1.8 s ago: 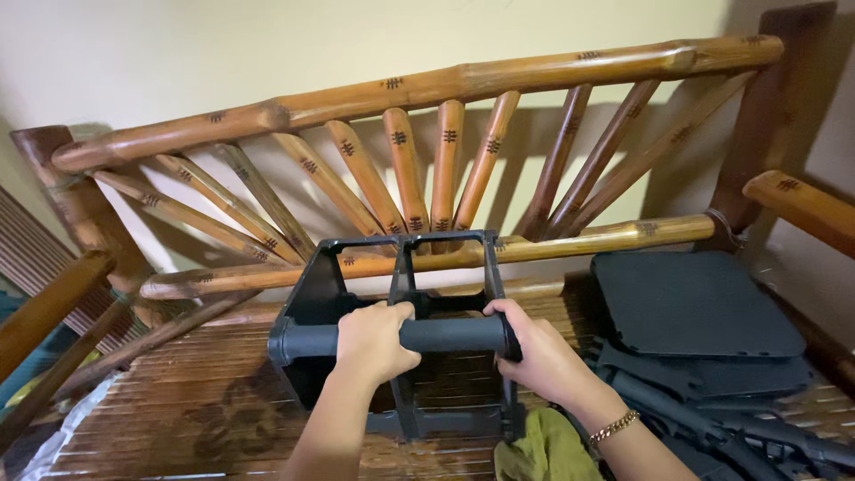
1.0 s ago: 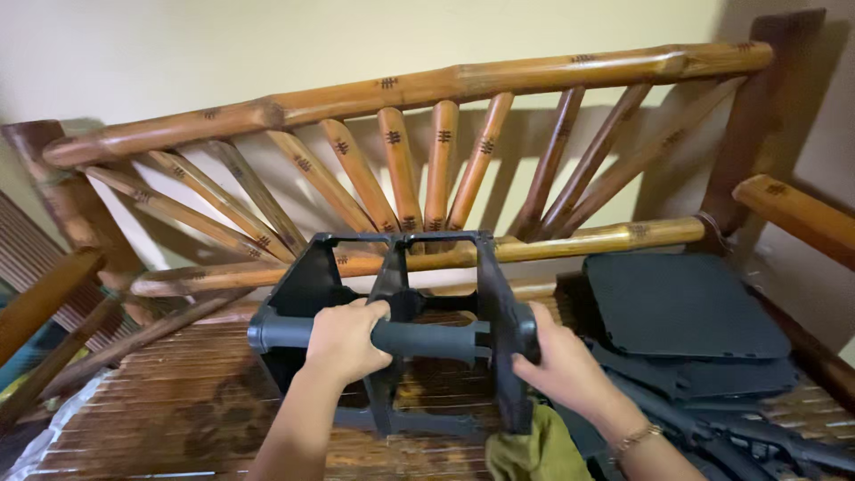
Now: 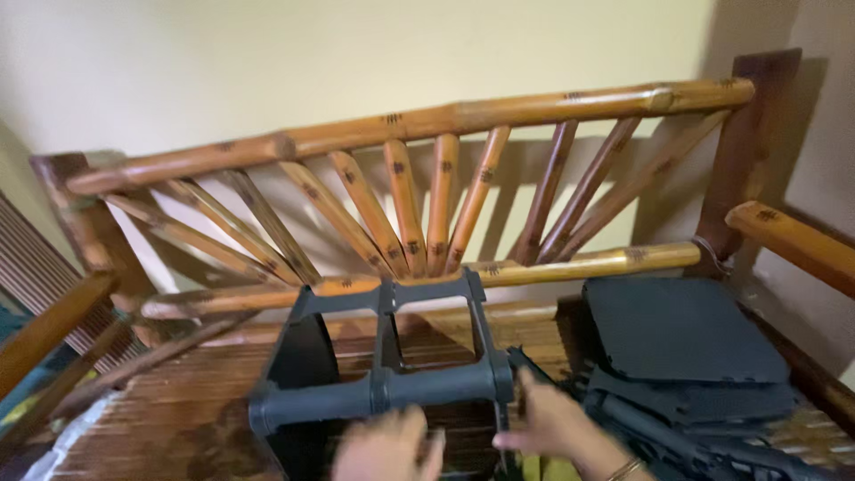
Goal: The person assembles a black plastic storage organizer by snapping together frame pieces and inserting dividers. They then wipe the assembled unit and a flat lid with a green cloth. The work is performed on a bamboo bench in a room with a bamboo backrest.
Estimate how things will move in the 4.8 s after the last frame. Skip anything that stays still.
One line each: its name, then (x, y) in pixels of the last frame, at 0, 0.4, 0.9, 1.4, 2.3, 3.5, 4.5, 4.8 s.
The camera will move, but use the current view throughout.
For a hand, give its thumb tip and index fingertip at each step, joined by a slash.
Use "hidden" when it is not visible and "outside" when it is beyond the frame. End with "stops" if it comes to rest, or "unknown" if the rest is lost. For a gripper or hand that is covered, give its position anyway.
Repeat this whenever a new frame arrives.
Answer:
black plastic organizer rack: (381, 381) (387, 372) (390, 367) (395, 345) (392, 365) (365, 367) (361, 363) (357, 360)
black square shelf panel: (492, 367) (498, 361) (507, 360) (514, 332) (518, 347) (665, 323) (648, 327) (648, 327)
flat black plastic post: hidden hidden hidden hidden (468, 396) (466, 383) (524, 340) hidden
left hand: (438, 442)/(407, 404) (415, 398)/(399, 371) (410, 396)/(394, 370) (429, 444)/(408, 399) (425, 420)/(411, 377) (422, 422)/(417, 350) (423, 423)/(416, 365) (408, 375)/(354, 336)
right hand: (505, 442)/(520, 382) (498, 410)/(492, 335) (523, 400)/(509, 333) (516, 366)/(528, 339) (526, 397)/(530, 367) (670, 356)/(751, 362) (555, 366)/(548, 344) (609, 409)/(612, 359)

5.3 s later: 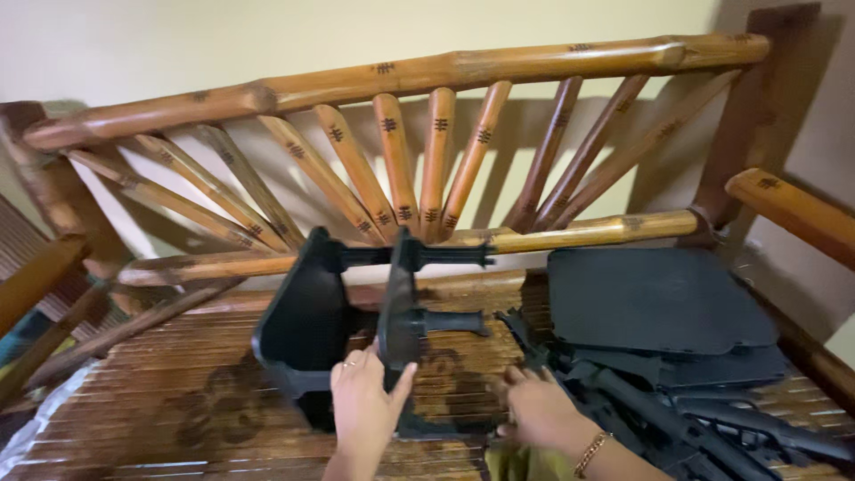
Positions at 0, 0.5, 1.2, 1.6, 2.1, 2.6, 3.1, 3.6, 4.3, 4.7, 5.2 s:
black plastic organizer rack: (354, 331) (371, 351) (371, 342) (377, 340) (338, 348) (360, 341) (386, 352) (382, 342) (349, 345) (369, 326) (399, 360)
flat black plastic post: (452, 429) (470, 360) (472, 349) (489, 341) (576, 366) hidden hidden hidden hidden hidden hidden
rounded black plastic post: hidden (492, 275) (493, 272) (490, 263) (452, 249) (469, 253) (488, 341) (485, 344) (591, 359) hidden hidden
rounded black plastic post: hidden hidden hidden hidden hidden hidden (479, 240) (485, 238) (437, 235) (483, 231) (506, 357)
left hand: (413, 367)/(387, 344) (358, 418)/(356, 374) (430, 351)/(430, 317) (430, 339)/(429, 314) (398, 349)/(372, 304) (411, 431)/(384, 348) (446, 447)/(440, 411) (445, 382)/(440, 304) (426, 378)/(401, 306) (444, 412)/(406, 372) (452, 438)/(426, 403)
right hand: (506, 436)/(493, 383) (507, 323)/(528, 263) (481, 371)/(461, 317) (493, 358)/(472, 317) (576, 371)/(597, 317) (542, 320)/(566, 268) (486, 368)/(473, 294) (460, 376)/(462, 322) (591, 366)/(597, 321) (556, 326)/(575, 271) (526, 371)/(511, 289)

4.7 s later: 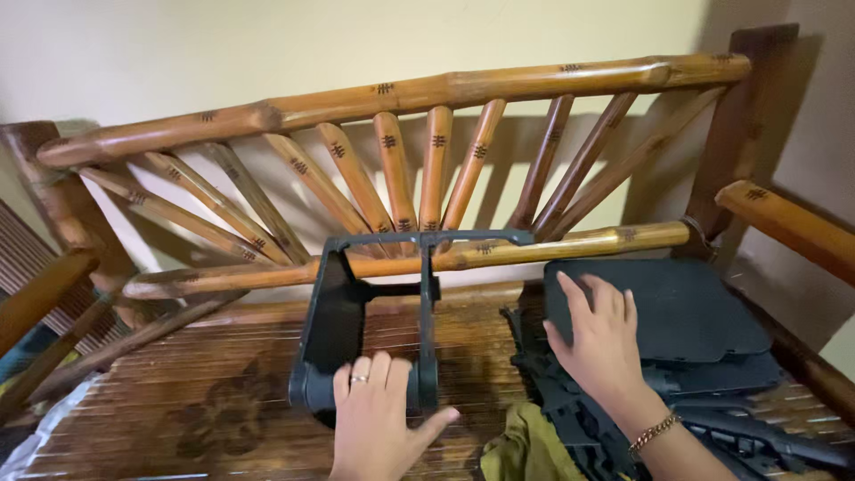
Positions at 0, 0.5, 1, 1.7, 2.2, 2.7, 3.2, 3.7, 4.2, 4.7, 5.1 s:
black plastic organizer rack: (371, 327) (400, 361) (394, 353) (397, 352) (397, 352) (401, 348) (375, 348) (394, 348) (402, 354) (398, 329) (403, 355)
black square shelf panel: hidden hidden hidden hidden hidden hidden hidden (448, 344) (458, 344) (452, 321) (460, 355)
rounded black plastic post: (478, 237) (503, 355) (514, 349) (516, 358) (519, 358) (530, 350) (547, 354) hidden hidden hidden hidden
left hand: (444, 408)/(408, 371) (452, 435)/(428, 402) (462, 391)/(451, 324) (460, 390)/(454, 327) (462, 390)/(458, 328) (468, 391)/(464, 329) (426, 386)/(410, 324) (432, 403)/(426, 364) (345, 355)/(289, 332) (359, 368)/(289, 308) (376, 371)/(364, 319)
right hand: (550, 326)/(566, 273) (522, 369)/(505, 290) (482, 392)/(466, 327) (485, 391)/(471, 325) (495, 392)/(479, 324) (512, 387)/(479, 328) (524, 370)/(535, 305) (445, 407)/(431, 348) (463, 404)/(454, 353) (478, 447)/(458, 395) (480, 401)/(498, 372)

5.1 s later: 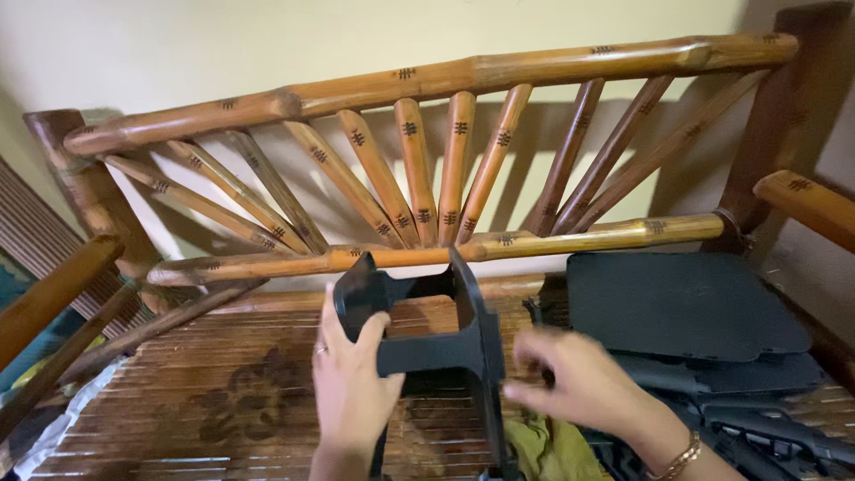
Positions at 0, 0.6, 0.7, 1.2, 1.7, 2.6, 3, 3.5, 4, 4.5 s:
black plastic organizer rack: (425, 354) (410, 346) (422, 351) (421, 333) (428, 349) (431, 352) (439, 354) (444, 349) (433, 307) (447, 348)
black square shelf panel: (484, 354) (508, 333) (507, 341) (484, 324) (487, 341) (483, 349) (491, 351) (497, 347) (490, 298) (490, 337)
rounded black plastic post: hidden hidden hidden hidden hidden hidden hidden hidden (429, 208) (446, 344)
left hand: (396, 370)/(385, 316) (354, 384)/(335, 349) (374, 397)/(358, 354) (370, 341)/(360, 330) (381, 364)/(333, 307) (385, 359)/(393, 331) (394, 366)/(402, 333) (410, 375)/(398, 343) (402, 397)/(391, 343) (421, 383)/(407, 324)
right hand: (506, 403)/(523, 373) (527, 385)/(520, 377) (529, 391)/(519, 375) (494, 412)/(513, 393) (554, 370)/(543, 333) (502, 369)/(485, 296) (512, 374)/(486, 302) (522, 364)/(506, 311) (500, 368)/(505, 331) (560, 398)/(546, 357)

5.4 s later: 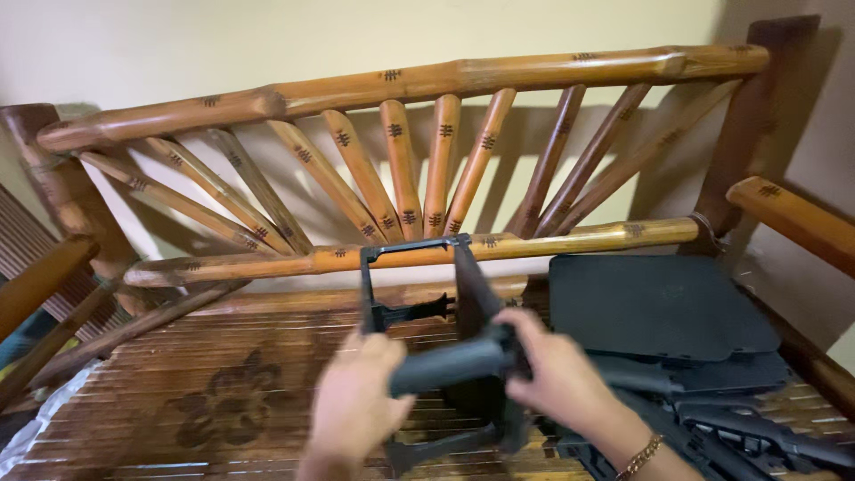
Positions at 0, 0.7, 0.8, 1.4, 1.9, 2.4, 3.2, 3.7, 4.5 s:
black plastic organizer rack: (434, 354) (355, 343) (366, 342) (428, 333) (416, 332) (421, 330) (407, 318) (390, 315) (451, 288)
black square shelf panel: (484, 334) (544, 307) (579, 284) (679, 312) stops
rounded black plastic post: (448, 365) (399, 358) (409, 359) (482, 380) (475, 375) (466, 369) (440, 362) (597, 429) hidden
rounded black plastic post: hidden (381, 240) (388, 243) (467, 254) (457, 254) (465, 262) (466, 257) (465, 231) (518, 322)
left hand: (398, 397)/(389, 358) (366, 389)/(355, 355) (373, 392)/(367, 352) (448, 397)/(444, 355) (441, 394)/(436, 356) (439, 390)/(425, 312) (379, 374)/(379, 311) (366, 351)/(364, 306) (460, 384)/(438, 313)
right hand: (515, 372)/(510, 314) (617, 314)/(620, 310) (658, 310)/(656, 310) (732, 358)/(746, 366) (544, 355)/(543, 331) (497, 393)/(487, 362) (468, 400)/(456, 355) (611, 358)/(648, 304) (512, 338)/(530, 321)

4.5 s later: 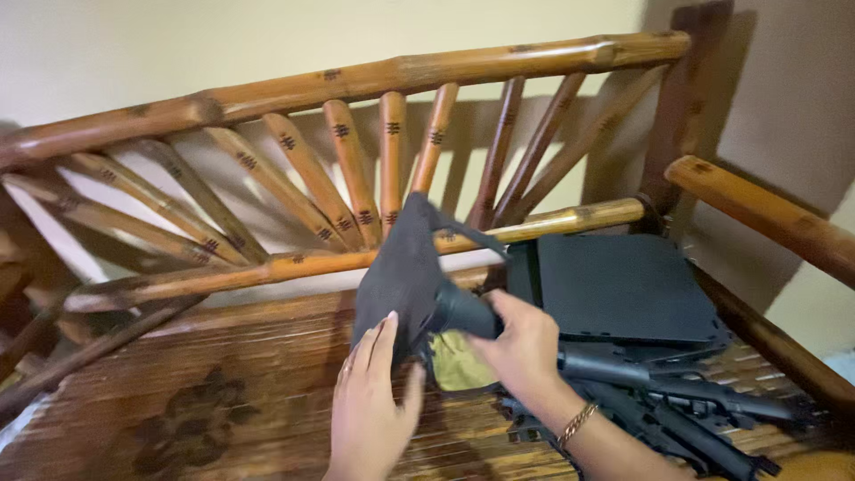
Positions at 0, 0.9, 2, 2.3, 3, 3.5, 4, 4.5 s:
black plastic organizer rack: (398, 287) (358, 333) (265, 307) (352, 306) (393, 314) (386, 309) (351, 311) (367, 309)
rounded black plastic post: (468, 314) (430, 337) (564, 344) hidden hidden hidden hidden hidden
flat black plastic post: (468, 234) (443, 276) (341, 240) (438, 272) (438, 331) (438, 332) (539, 324) hidden
flat black plastic post: hidden hidden (313, 360) (361, 367) hidden hidden (394, 301) (425, 287)
left hand: (415, 383)/(386, 314) (361, 377)/(376, 310) (241, 368)/(231, 313) (307, 383)/(324, 318) (383, 386)/(383, 315) (369, 388)/(383, 315) (332, 377)/(339, 307) (343, 374)/(348, 313)
right hand: (463, 331)/(479, 311) (389, 369)/(411, 313) (541, 361)/(546, 311) (503, 309)/(544, 257) (424, 355)/(438, 287) (426, 357)/(427, 287) (549, 339)/(529, 304) (479, 326)/(496, 264)

